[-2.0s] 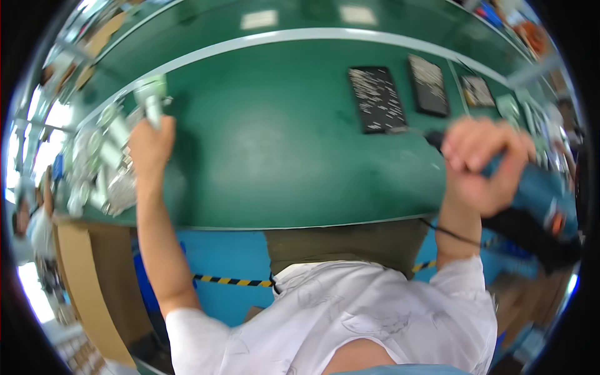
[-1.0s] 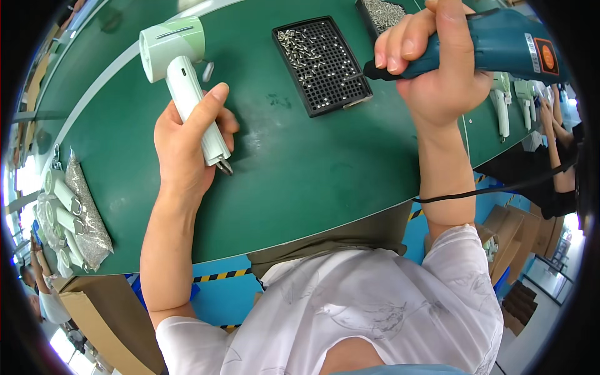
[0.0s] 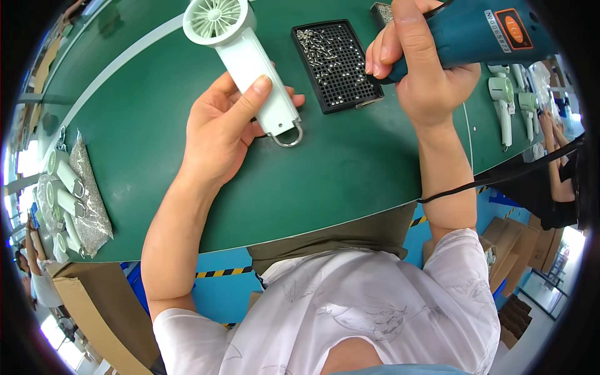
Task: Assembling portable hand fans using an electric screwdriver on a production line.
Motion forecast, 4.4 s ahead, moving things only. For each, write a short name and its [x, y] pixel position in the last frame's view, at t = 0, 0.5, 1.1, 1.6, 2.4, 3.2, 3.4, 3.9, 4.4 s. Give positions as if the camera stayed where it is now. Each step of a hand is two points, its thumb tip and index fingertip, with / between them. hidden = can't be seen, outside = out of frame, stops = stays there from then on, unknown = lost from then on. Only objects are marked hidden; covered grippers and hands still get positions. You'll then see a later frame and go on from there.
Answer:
teal electric screwdriver: [459, 39] [475, 43] [471, 130] [457, 113] [493, 130] [480, 100] [481, 100] [482, 112] [483, 119]
mint green hand fan: [246, 66] [255, 72] [264, 73] [264, 74] [285, 86] [271, 83] stops
left hand: [262, 78]/[273, 72] [285, 87]/[284, 87] [298, 88]/[292, 90] [297, 90]/[293, 90] [312, 114]/[267, 93] [312, 131]/[315, 110] [311, 128]/[314, 114] [311, 129]/[311, 117] [270, 102]/[249, 92]
right hand: [395, 0]/[406, 4] outside/[424, 3] [509, 106]/[452, 57] [473, 83]/[405, 49] [510, 97]/[477, 83] [514, 63]/[480, 35] [518, 68]/[483, 36] [519, 75]/[482, 54] [521, 87]/[477, 51]

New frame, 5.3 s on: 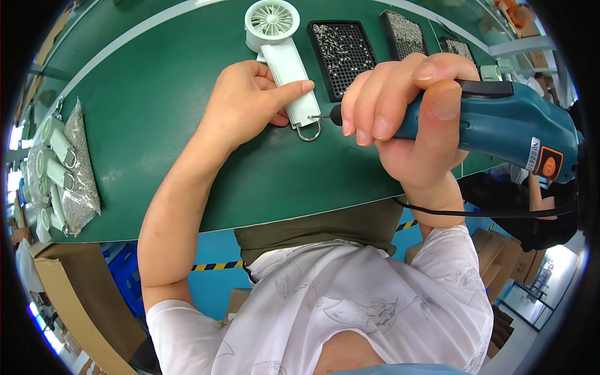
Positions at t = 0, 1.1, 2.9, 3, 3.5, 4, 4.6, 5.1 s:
teal electric screwdriver: [464, 120] [441, 128] [509, 47] [507, 49] [487, 49] [483, 48] [477, 42] [503, 56]
mint green hand fan: [286, 66] [292, 57] [328, 126] [331, 123] [334, 118] [334, 120] [335, 122] [325, 130]
left hand: [311, 85]/[283, 87] [322, 85]/[293, 89] [303, 128]/[311, 66] [304, 129]/[311, 66] [300, 135]/[301, 69] unknown
right hand: [459, 101]/[413, 65] [383, 121]/[378, 97] [501, 13]/[491, 14] [499, 16]/[490, 17] [486, 15]/[475, 26] [480, 13]/[469, 25] [468, 9]/[461, 16] [528, 39]/[506, 17]

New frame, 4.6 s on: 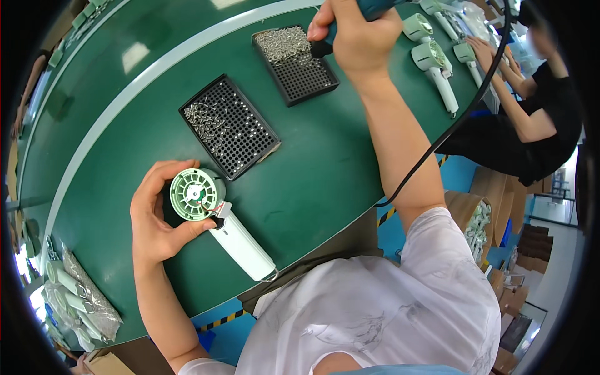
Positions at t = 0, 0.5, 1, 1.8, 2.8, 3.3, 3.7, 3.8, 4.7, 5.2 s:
teal electric screwdriver: [361, 11] [380, 27] [127, 239] [140, 220] hidden hidden hidden hidden [357, 31] [347, 32]
mint green hand fan: [223, 225] [234, 225] [234, 225] [235, 222] [227, 233] [209, 217] [210, 226] [212, 231] [223, 228] [222, 225]
left hand: [216, 227]/[191, 165] [225, 219]/[202, 167] [228, 219]/[202, 167] [227, 219]/[203, 163] [204, 236]/[169, 167] [201, 213]/[175, 141] [200, 234]/[175, 159] [203, 239]/[178, 162] [216, 232]/[195, 166] [217, 233]/[194, 164]
right hand: outside outside [21, 155]/[31, 196] [96, 175]/[101, 185] [80, 241]/[117, 234] unknown

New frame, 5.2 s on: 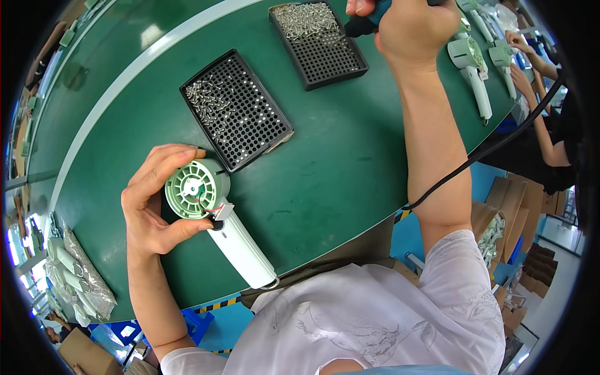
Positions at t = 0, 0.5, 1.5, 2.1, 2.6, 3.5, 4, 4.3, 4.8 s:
teal electric screwdriver: [386, 11] outside [111, 251] [85, 206] [148, 90] [435, 6] [413, 10] [384, 1] outside
mint green hand fan: [221, 223] [229, 232] [233, 223] [231, 216] [250, 204] [223, 226] [225, 225] [227, 225] [232, 221]
left hand: [216, 231]/[194, 152] [223, 226]/[204, 161] [229, 216]/[204, 150] [228, 210]/[208, 147] [243, 208]/[223, 139] [217, 229]/[193, 159] unknown
right hand: outside outside [31, 132]/[28, 195] [73, 152]/[68, 157] [122, 98]/[132, 105] outside outside outside unknown

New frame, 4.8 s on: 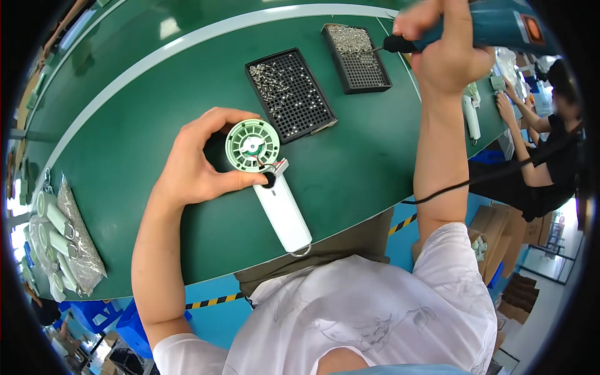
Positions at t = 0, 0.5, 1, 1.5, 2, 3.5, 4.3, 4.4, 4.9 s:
teal electric screwdriver: [473, 28] [462, 37] [453, 44] [449, 44] [457, 44] [355, 68] [348, 88] [372, 82] [526, 273]
mint green hand fan: [271, 186] [272, 185] [272, 185] [269, 186] [274, 184] [279, 181] [291, 171] [293, 170] [271, 192]
left hand: [263, 181]/[255, 123] [262, 184]/[251, 124] [261, 187]/[248, 123] [259, 190]/[245, 123] [261, 185]/[247, 120] [271, 175]/[261, 120] [283, 172]/[271, 118] [284, 168]/[275, 114] [247, 173]/[235, 122]
right hand: outside [442, 6]/[434, 14] [439, 7]/[429, 29] [430, 6]/[421, 30] [439, 9]/[428, 23] [338, 23]/[290, 53] [294, 79]/[288, 83] [298, 82]/[297, 78] [513, 280]/[517, 245]

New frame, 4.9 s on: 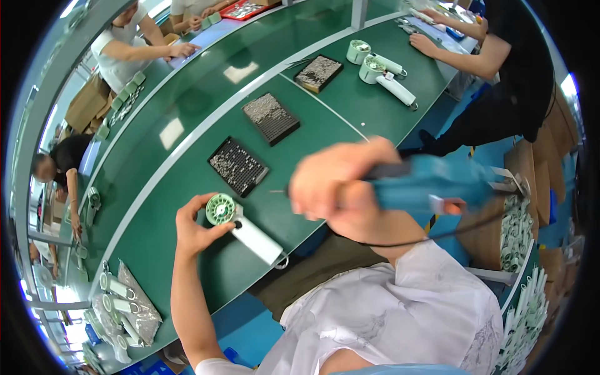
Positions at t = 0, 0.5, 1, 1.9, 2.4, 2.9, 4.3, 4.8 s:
teal electric screwdriver: [403, 187] [492, 215] [464, 178] [272, 258] [203, 222] [223, 198] [250, 90] [253, 114]
mint green hand fan: [242, 228] [368, 105] [369, 99] [365, 102] stops
mint green hand fan: [120, 306] [120, 306] [120, 306] [122, 314] [149, 263] [170, 219] [199, 188] [201, 190]
left hand: [233, 224]/[217, 196] [359, 101]/[339, 87] [356, 97]/[337, 94] [114, 305]/[124, 314] [140, 271]/[141, 236] [177, 203]/[181, 197] [207, 180]/[217, 189] unknown
right hand: [359, 202]/[344, 173] [508, 223]/[507, 199] [488, 174]/[474, 161] [269, 257]/[245, 233] [198, 260]/[198, 252] [218, 235]/[214, 213] [227, 82]/[231, 100] [228, 104]/[228, 111]

